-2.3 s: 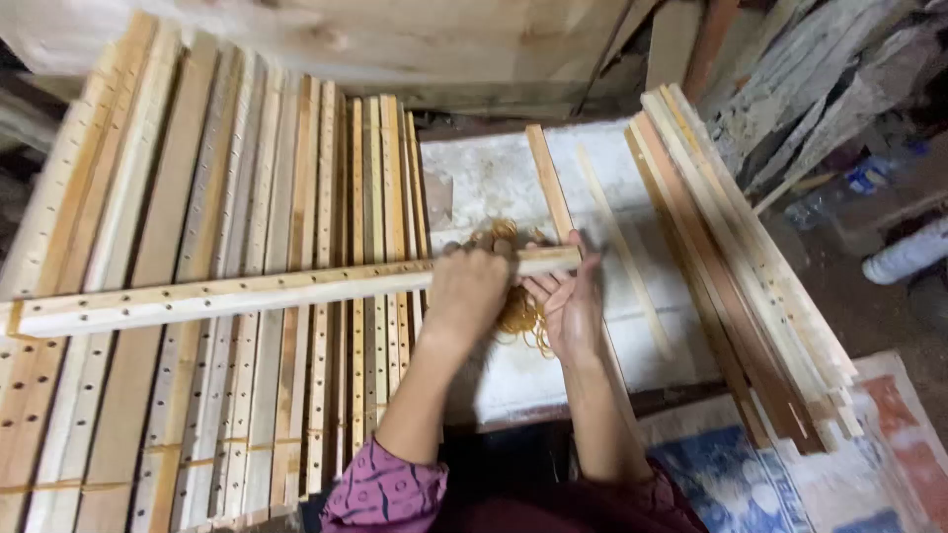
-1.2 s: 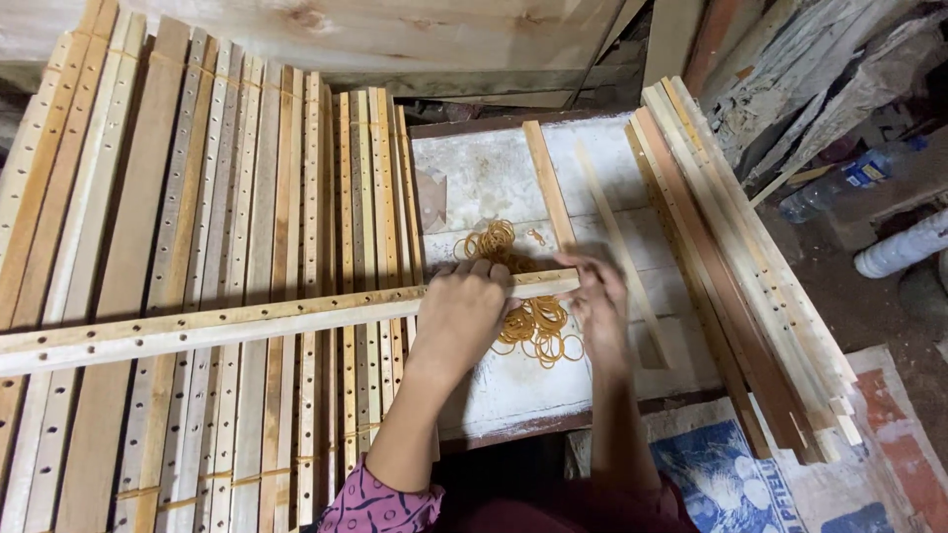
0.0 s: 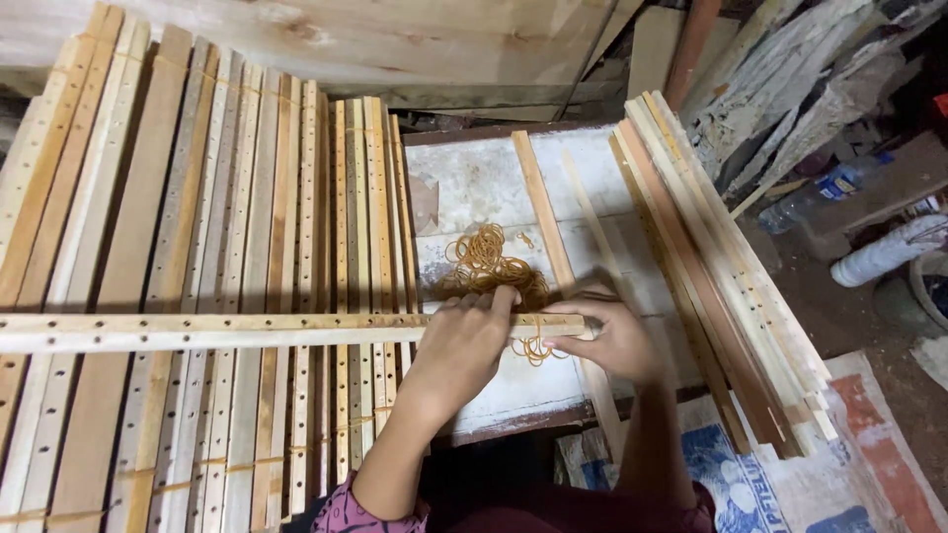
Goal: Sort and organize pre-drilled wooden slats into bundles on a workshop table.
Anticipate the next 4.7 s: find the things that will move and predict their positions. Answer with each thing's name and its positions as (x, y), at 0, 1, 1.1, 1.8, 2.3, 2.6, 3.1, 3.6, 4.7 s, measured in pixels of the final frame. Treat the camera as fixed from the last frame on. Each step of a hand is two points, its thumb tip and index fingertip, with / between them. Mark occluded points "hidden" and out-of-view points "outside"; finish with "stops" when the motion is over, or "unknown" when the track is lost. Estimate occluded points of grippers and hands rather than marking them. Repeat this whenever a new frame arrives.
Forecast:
tan and cream drilled slat bundle: (281, 329) (367, 235) (399, 241) (362, 273) (352, 262) (341, 238) stops
pink and cream drilled slat bundle: (699, 278) (699, 278) (699, 278) (699, 278) (699, 278) (699, 278) (699, 278) (692, 263) (642, 283)
left hand: (500, 345)/(503, 309) (487, 382)/(500, 368) (471, 381)/(489, 363) (362, 388)/(372, 367) (354, 378)/(356, 358) (510, 375)/(482, 369) (628, 378)/(638, 339) (625, 373)/(630, 328) (654, 308)/(646, 296)
right hand: (547, 344)/(544, 312) (508, 397)/(489, 389) (488, 392)/(474, 374) (388, 429)/(378, 389) (373, 418)/(370, 415) (503, 378)/(511, 338) (665, 346)/(659, 332) (711, 316)/(721, 297) (689, 298)/(680, 291)

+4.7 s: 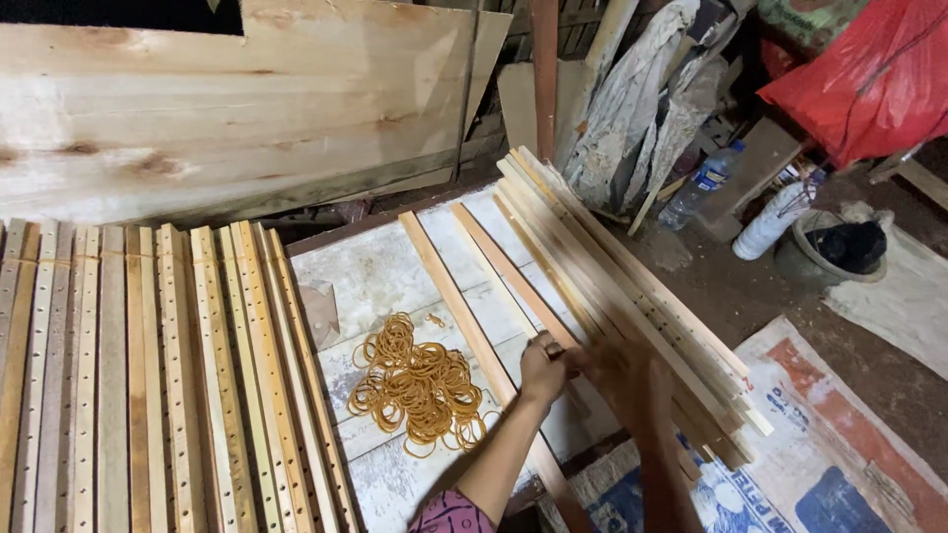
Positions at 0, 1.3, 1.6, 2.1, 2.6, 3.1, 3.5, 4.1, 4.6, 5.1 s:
pink and cream drilled slat bundle: (560, 332) (560, 331) (559, 328) (556, 321) (554, 320) (556, 327) (558, 338) (493, 360) (520, 382) outside
left hand: (578, 353)/(569, 341) (570, 346)/(566, 342) (567, 340)/(565, 345) (563, 329)/(568, 344) (566, 335)/(572, 339) (569, 338)/(567, 339) (568, 351)/(580, 359) (512, 398)/(494, 378) (483, 447)/(474, 420) outside
right hand: (594, 350)/(588, 340) (593, 332)/(604, 324) (583, 328)/(593, 316) (578, 351)/(574, 320) (572, 346)/(566, 328) (571, 362)/(567, 327) (573, 401)/(568, 354) (481, 454)/(507, 398) (590, 347)/(581, 334) (528, 386)/(553, 324)

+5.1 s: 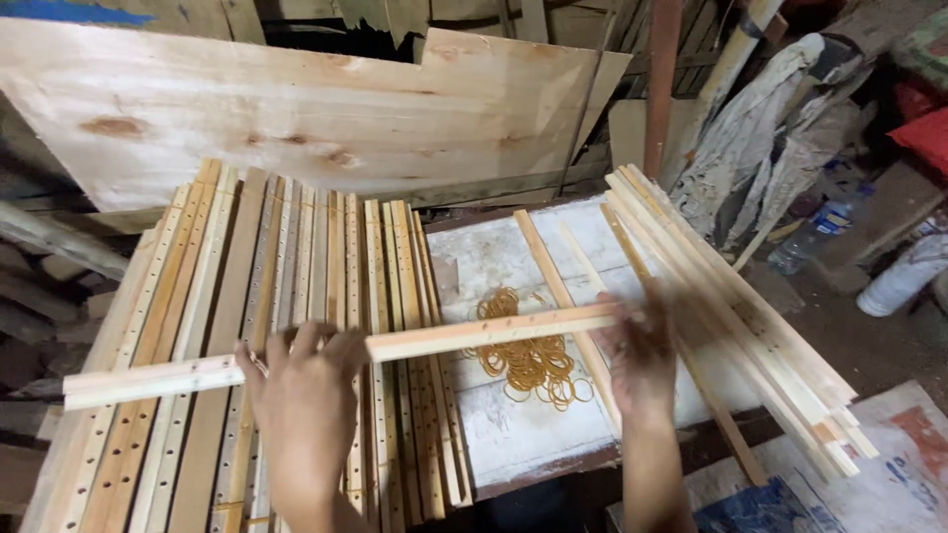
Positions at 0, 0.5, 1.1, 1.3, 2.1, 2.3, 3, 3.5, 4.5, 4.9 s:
pink and cream drilled slat bundle: (355, 351) (303, 376) (319, 380) (316, 376) (333, 368) (327, 369) (322, 375) (308, 361) (284, 382) (256, 387)
orange rubber band: hidden hidden hidden hidden hidden (564, 344) (558, 325) (552, 347) (528, 358) (525, 368)
left hand: (330, 360)/(362, 342) (397, 395)/(391, 329) (535, 372)/(503, 367) (516, 358)/(506, 348) (504, 351)/(496, 336) (506, 346)/(495, 332) (509, 353)/(495, 338) (519, 328)/(511, 297) (502, 383)/(496, 349) (504, 392)/(499, 352)
right hand: (628, 314)/(652, 282) (569, 326)/(575, 305) (564, 338)/(574, 316) (567, 327)/(571, 304) (545, 348)/(550, 340) (541, 346)/(547, 343) (551, 329)/(540, 304) (592, 365)/(587, 356) (533, 377)/(523, 339) (519, 389)/(506, 357)

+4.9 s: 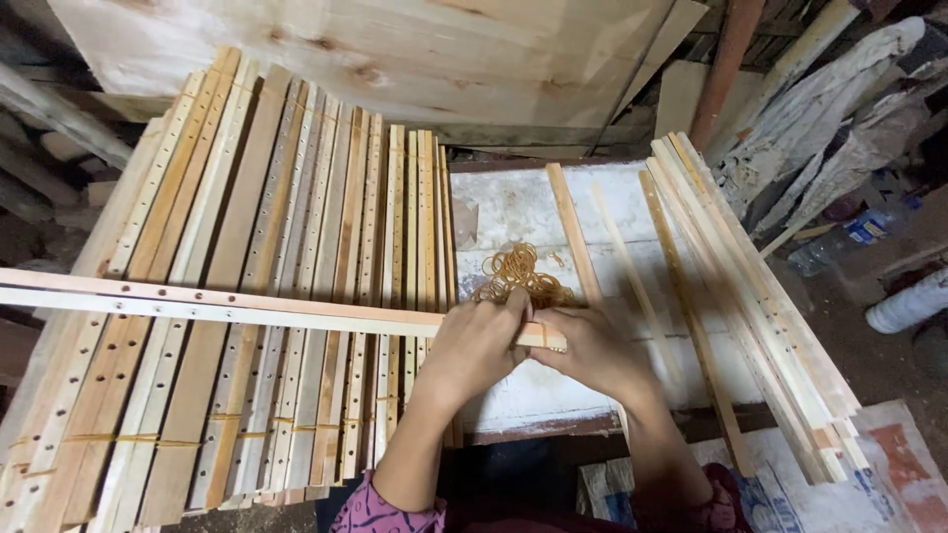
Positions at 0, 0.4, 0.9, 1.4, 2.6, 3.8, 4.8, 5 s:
pink and cream drilled slat bundle: (267, 309) (403, 177) (559, 237) (517, 277) (348, 295) (354, 298) (367, 284) (367, 287)
orange rubber band: (545, 335) hidden hidden hidden (146, 295) (145, 298) (146, 288) (146, 287)
left hand: (520, 355)/(521, 314) (521, 315)/(497, 324) (537, 341)/(537, 325) (388, 333)/(423, 282) (577, 300)/(577, 259) (582, 299)/(574, 276) stops
right hand: (534, 354)/(526, 320) (541, 366)/(532, 347) (572, 321)/(557, 296) (698, 252)/(690, 229) (604, 288)/(640, 257) (602, 289)/(638, 266) (562, 304)/(561, 307) (569, 304)/(566, 303)

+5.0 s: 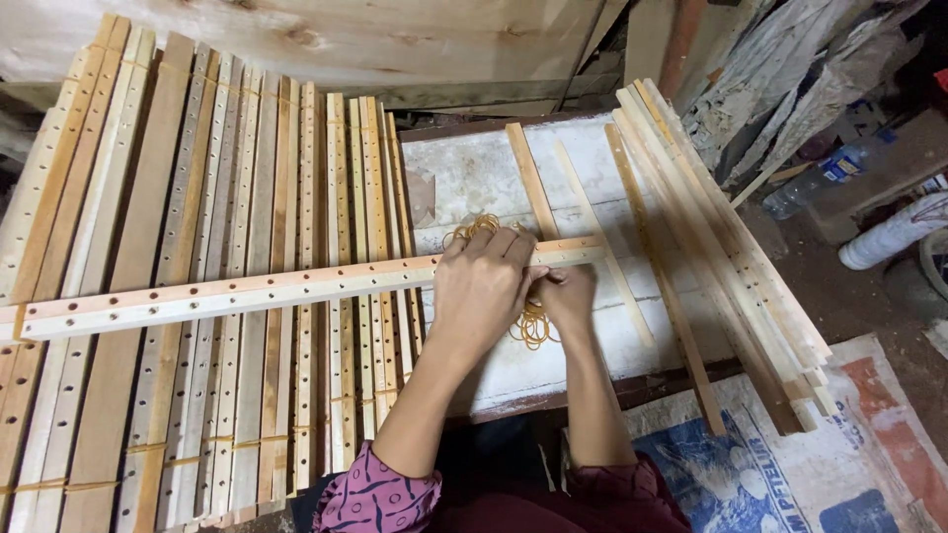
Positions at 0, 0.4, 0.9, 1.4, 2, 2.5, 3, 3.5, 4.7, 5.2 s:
pink and cream drilled slat bundle: (304, 286) (300, 287) (308, 287) (303, 292) (295, 306) (275, 302) (381, 246) (389, 256) (363, 257) (362, 248)
orange rubber band: (19, 321) (17, 323) (15, 323) (13, 327) outside (26, 309) (195, 97) hidden hidden hidden
orange rubber band: (542, 281) (561, 285) (588, 279) (554, 266) (585, 277) (551, 300) hidden hidden hidden hidden
left hand: (539, 273)/(528, 244) (542, 273)/(529, 244) (536, 276)/(529, 247) (544, 279)/(538, 250) (557, 289)/(540, 263) (494, 317)/(523, 294) (502, 384)/(515, 355) (404, 366)/(410, 333) (370, 355)/(361, 331) (591, 364)/(594, 316)
right hand: (538, 273)/(535, 272) (559, 269)/(561, 269) (584, 288)/(600, 281) (541, 285)/(541, 281) (583, 288)/(590, 247) (542, 326)/(546, 289) (523, 385)/(508, 369) (417, 387)/(423, 329) (367, 398)/(356, 346) (622, 329)/(619, 325)

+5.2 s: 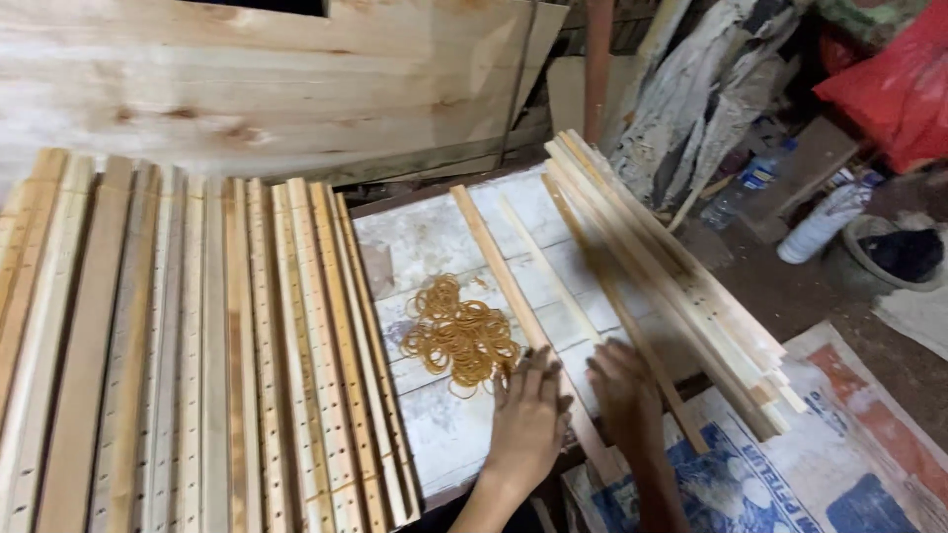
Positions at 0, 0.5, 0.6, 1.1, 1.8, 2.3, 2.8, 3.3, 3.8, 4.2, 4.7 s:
golden brown and cream drilled slat bundle: (619, 308) (625, 317) (622, 314) (614, 306) (611, 301) (544, 310) (484, 358) (223, 411) (180, 429) (213, 418) (218, 410)
left hand: (566, 414)/(560, 364) (618, 375)/(623, 341) (602, 373)/(624, 334) (623, 356)/(625, 332) (604, 324)/(599, 304) (569, 353)/(558, 347) (450, 411)/(441, 389) (185, 417)/(199, 410) (456, 363)/(437, 328) (441, 356)/(450, 337) (439, 347)/(435, 330)
right hand: (591, 370)/(588, 368) (641, 363)/(635, 334) (640, 358)/(634, 327) (679, 307)/(678, 291) (629, 347)/(638, 338) (551, 396)/(550, 366) (564, 303)/(562, 247) (495, 295)/(530, 275) (481, 321)/(510, 300) (484, 325)/(510, 301) (499, 345)/(490, 338)

